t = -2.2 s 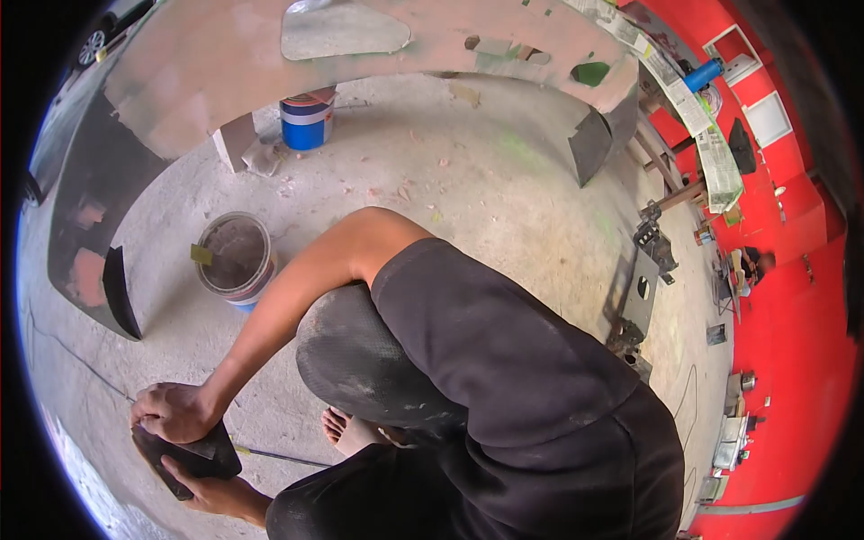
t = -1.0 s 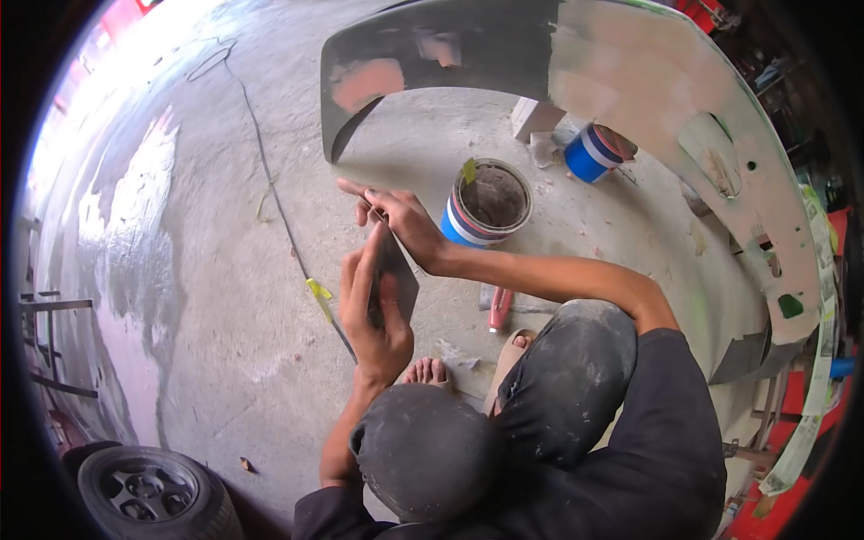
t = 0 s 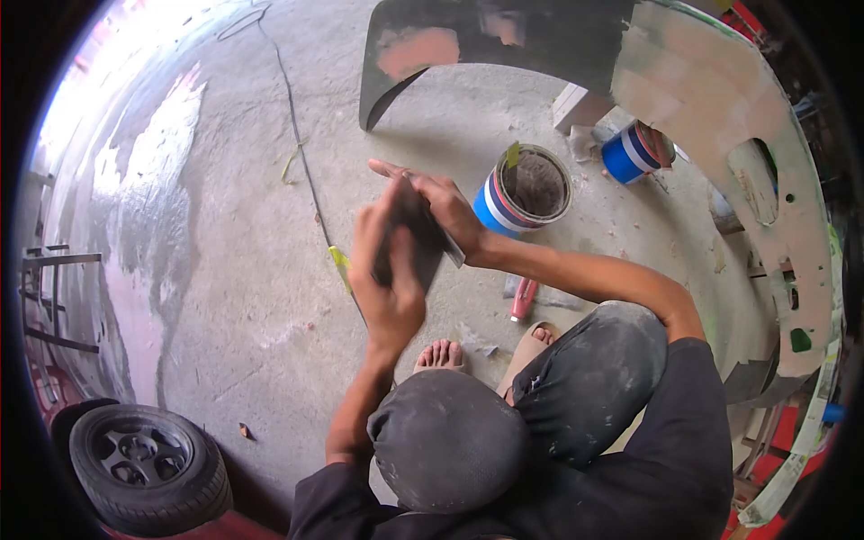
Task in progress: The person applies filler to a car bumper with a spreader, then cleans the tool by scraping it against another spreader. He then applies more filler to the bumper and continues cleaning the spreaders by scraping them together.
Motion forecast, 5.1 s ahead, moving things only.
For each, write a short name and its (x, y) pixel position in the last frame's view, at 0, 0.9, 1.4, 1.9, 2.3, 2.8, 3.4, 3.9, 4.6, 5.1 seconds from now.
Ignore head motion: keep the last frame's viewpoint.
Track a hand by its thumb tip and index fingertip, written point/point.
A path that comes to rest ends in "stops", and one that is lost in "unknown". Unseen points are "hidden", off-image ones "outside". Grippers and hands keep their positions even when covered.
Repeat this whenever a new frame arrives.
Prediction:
dark metal spreader: (410, 238) (382, 259) (400, 262) (419, 282) (391, 272) (435, 290) (439, 287) (444, 284) (423, 269) (413, 272)
light gray metal spreader: (445, 238) (435, 224) (445, 238) (397, 228) (432, 240) (422, 216) (441, 259) (445, 261) (427, 258) (427, 265)
left hand: (400, 231)/(395, 185) (363, 238)/(359, 209) (384, 238)/(386, 215) (403, 257)/(401, 232) (358, 259)/(360, 229) (433, 270)/(451, 228) (427, 268)/(443, 237) (430, 272)/(454, 243) (418, 274)/(415, 235) (401, 269)/(401, 237)
right hand: (406, 176)/(372, 164) (406, 153)/(354, 199) (387, 195)/(345, 211) (381, 210)/(346, 229) (379, 188)/(342, 216) (398, 152)/(359, 188) (389, 204)/(360, 219) (388, 200)/(360, 227) (378, 211)/(377, 235) (385, 218)/(379, 236)

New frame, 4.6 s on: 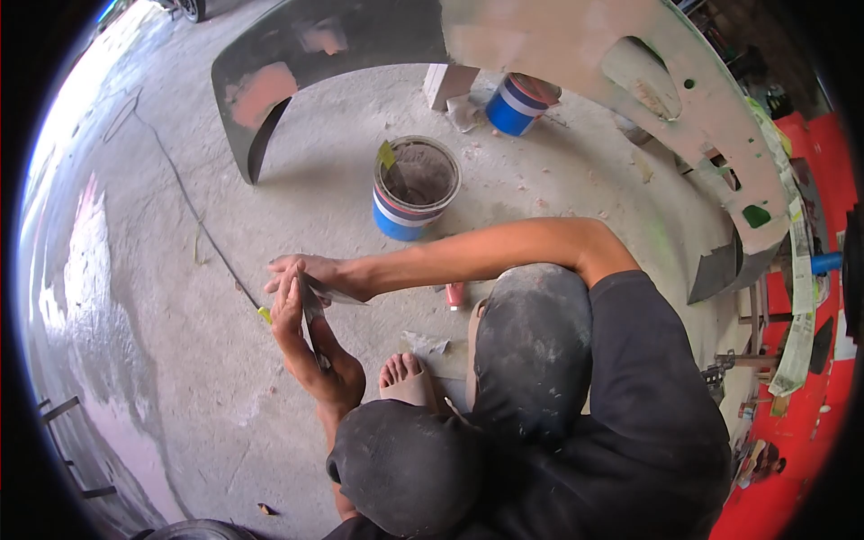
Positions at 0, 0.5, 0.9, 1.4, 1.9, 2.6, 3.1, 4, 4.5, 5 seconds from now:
dark metal spreader: (312, 313) (308, 317) (308, 313) (307, 311) (312, 318) (280, 314) (310, 318) (260, 370) (332, 430) (291, 452)
light gray metal spreader: (332, 292) (337, 297) (335, 296) (338, 290) (317, 271) (317, 287) (314, 266) (334, 290) (329, 278) (331, 271)
left hand: (309, 320)/(293, 284) (297, 320)/(285, 289) (286, 311)/(275, 283) (303, 310)/(295, 278) (310, 312)/(300, 280) (274, 311)/(256, 279) (305, 301)/(288, 266) (234, 369)/(215, 326) (330, 425)/(332, 416) (277, 428)/(277, 422)
right hand: (271, 267)/(279, 289) (282, 269)/(283, 288) (282, 266)/(278, 286) (275, 261)/(264, 280) (272, 243)/(257, 264) (253, 250)/(235, 275) (266, 228)/(246, 248) (278, 273)/(264, 271) (275, 256)/(262, 276) (289, 258)/(271, 259)

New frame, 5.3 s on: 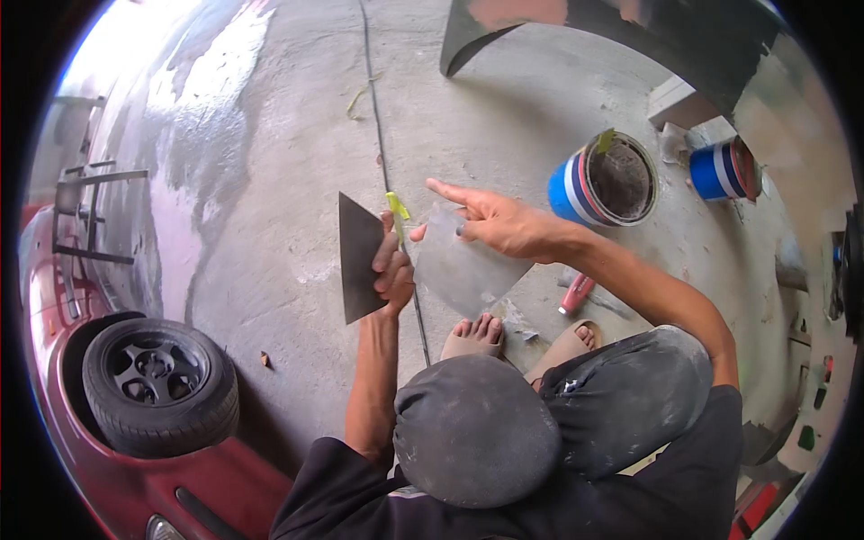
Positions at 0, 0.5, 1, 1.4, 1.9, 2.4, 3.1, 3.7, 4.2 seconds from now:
dark metal spreader: (360, 256) (406, 253) (416, 193) (444, 185) (450, 217) (481, 206) (487, 239) (487, 251) (480, 245)
light gray metal spreader: (466, 265) (467, 261) (463, 227) (403, 226) (396, 225) (431, 220) (457, 215) (454, 220) (451, 213)
left hand: (363, 232)/(389, 210) (403, 244)/(433, 231) (452, 240)/(449, 231) (394, 232)/(392, 222) (392, 216)/(394, 210) (430, 210)/(433, 198) (462, 228)/(466, 206) (463, 233)/(463, 189) (456, 222)/(454, 189)
right hand: (463, 236)/(435, 191) (428, 214)/(427, 200) (455, 165)/(448, 168) (461, 169)/(459, 183) (456, 218)/(442, 204) (444, 204)/(428, 183) (445, 205)/(445, 203) (463, 196)/(456, 197) (440, 207)/(469, 213)

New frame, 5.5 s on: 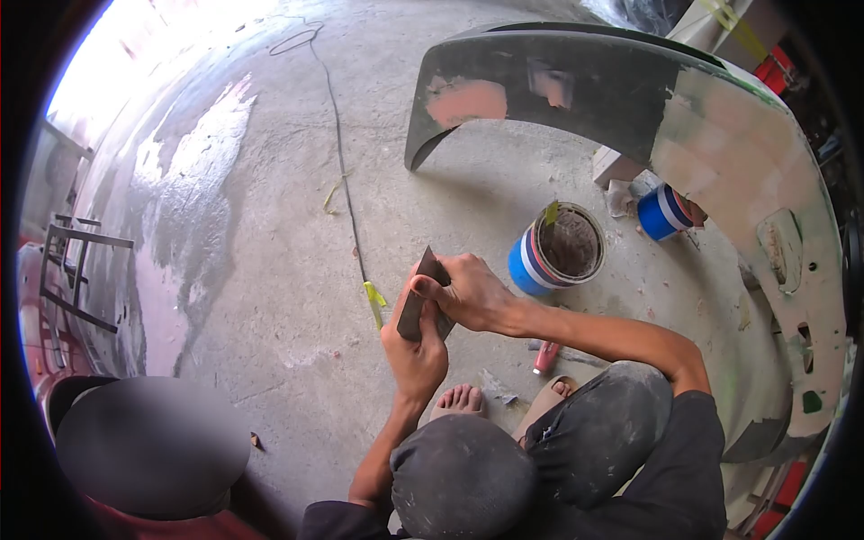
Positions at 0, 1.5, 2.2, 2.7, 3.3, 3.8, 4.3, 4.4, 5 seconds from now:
dark metal spreader: (444, 319) (447, 315) (452, 316) (450, 296) (443, 285) (437, 288) (435, 283) (435, 285) (437, 261)
light gray metal spreader: (420, 296) (423, 289) (427, 286) (428, 285) (441, 286) (429, 293) (416, 289) (401, 288) (361, 301)
left hand: (427, 298)/(423, 275) (428, 300)/(425, 265) (431, 298)/(429, 261) (426, 295)/(424, 256) (435, 297)/(437, 256) (431, 300)/(423, 256) (418, 302)/(410, 261) (409, 296)/(396, 256) (364, 297)/(359, 267)
right hand: (416, 290)/(433, 293) (424, 279)/(435, 284) (431, 272)/(438, 285) (448, 256)/(448, 287) (464, 266)/(411, 266) (433, 275)/(418, 265) (438, 266)/(419, 251) (441, 267)/(421, 251) (434, 239)/(419, 222)

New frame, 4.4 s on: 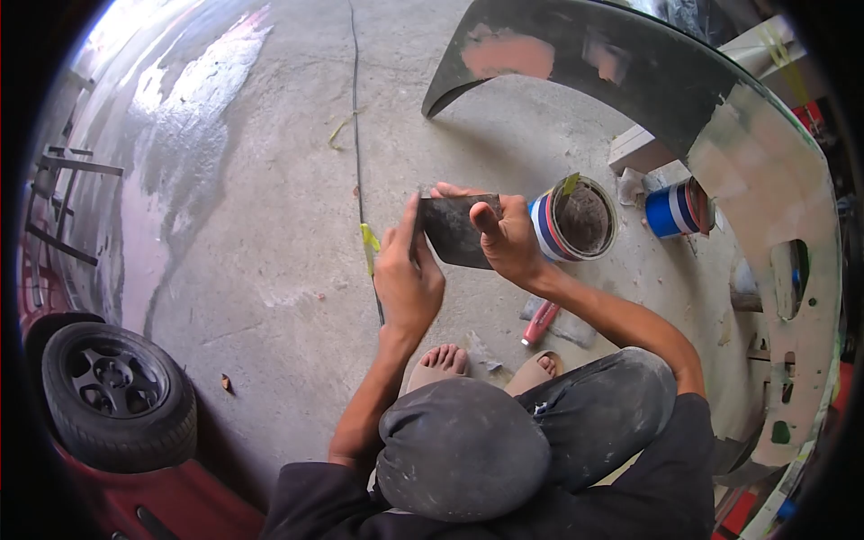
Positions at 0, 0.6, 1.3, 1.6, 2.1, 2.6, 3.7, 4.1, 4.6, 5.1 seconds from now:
dark metal spreader: (456, 231) (462, 206) (504, 188) (496, 199) (497, 195) (461, 174) (473, 186) (472, 186) (443, 186) (446, 192)
light gray metal spreader: (414, 229) (368, 238) (497, 246) (472, 210) (479, 211) (405, 181) (442, 228) (437, 214) (463, 228) (413, 192)
left hand: (421, 240)/(416, 194) (373, 233)/(371, 201) (505, 242)/(518, 205) (473, 212)/(486, 174) (482, 211)/(490, 174) (399, 161)/(403, 150) (440, 219)/(456, 184) (435, 216)/(448, 181) (454, 228)/(471, 190) (419, 186)/(428, 149)
right hand: (474, 210)/(442, 193) (464, 181)/(447, 161) (531, 139)/(489, 127) (518, 156)/(465, 140) (520, 157)/(457, 140) (460, 170)/(438, 133) (562, 175)/(461, 123) (517, 159)/(461, 133) (502, 165)/(430, 143) (501, 169)/(435, 133)

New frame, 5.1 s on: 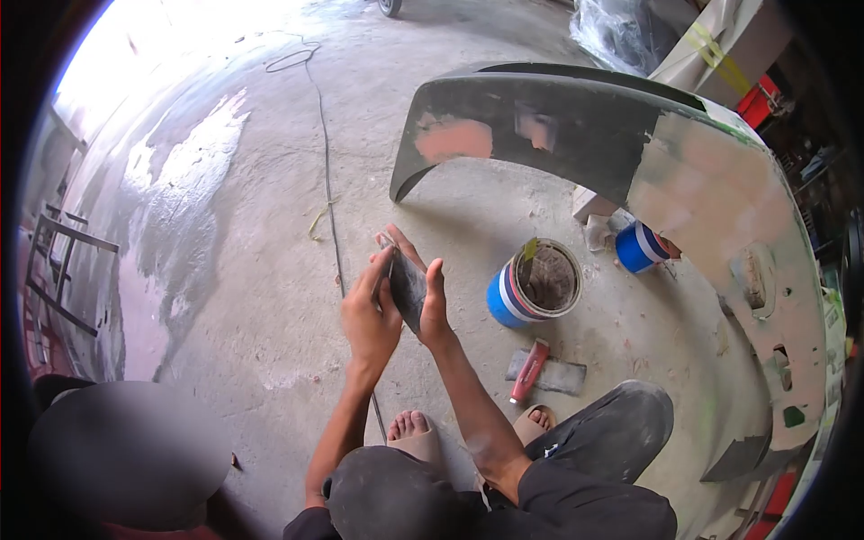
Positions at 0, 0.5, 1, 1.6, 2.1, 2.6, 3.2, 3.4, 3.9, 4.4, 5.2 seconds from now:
dark metal spreader: (406, 283) (403, 273) (405, 278) (401, 279) (403, 282) (401, 305) (392, 323) (398, 323) (388, 310) (377, 308) (381, 318)
light gray metal spreader: (379, 286) (426, 317) (417, 327) (408, 330) (404, 311) (378, 302) (368, 302) (381, 312) (372, 319) (385, 320) (380, 328)
left hand: (384, 281)/(387, 247) (418, 309)/(432, 275) (420, 315)/(433, 278) (412, 320)/(422, 281) (406, 314)/(417, 275) (384, 302)/(385, 270) (378, 308)/(378, 277) (388, 311)/(387, 277) (378, 322)/(378, 291) (385, 325)/(379, 290) (376, 330)/(372, 300)
right hand: (448, 259)/(394, 229) (457, 264)/(389, 235) (454, 275)/(388, 239) (448, 281)/(383, 240) (441, 280)/(384, 241) (409, 291)/(373, 249) (399, 292)/(367, 259) (404, 282)/(370, 255) (404, 283)/(367, 278) (402, 282)/(371, 282) (396, 300)/(368, 290)

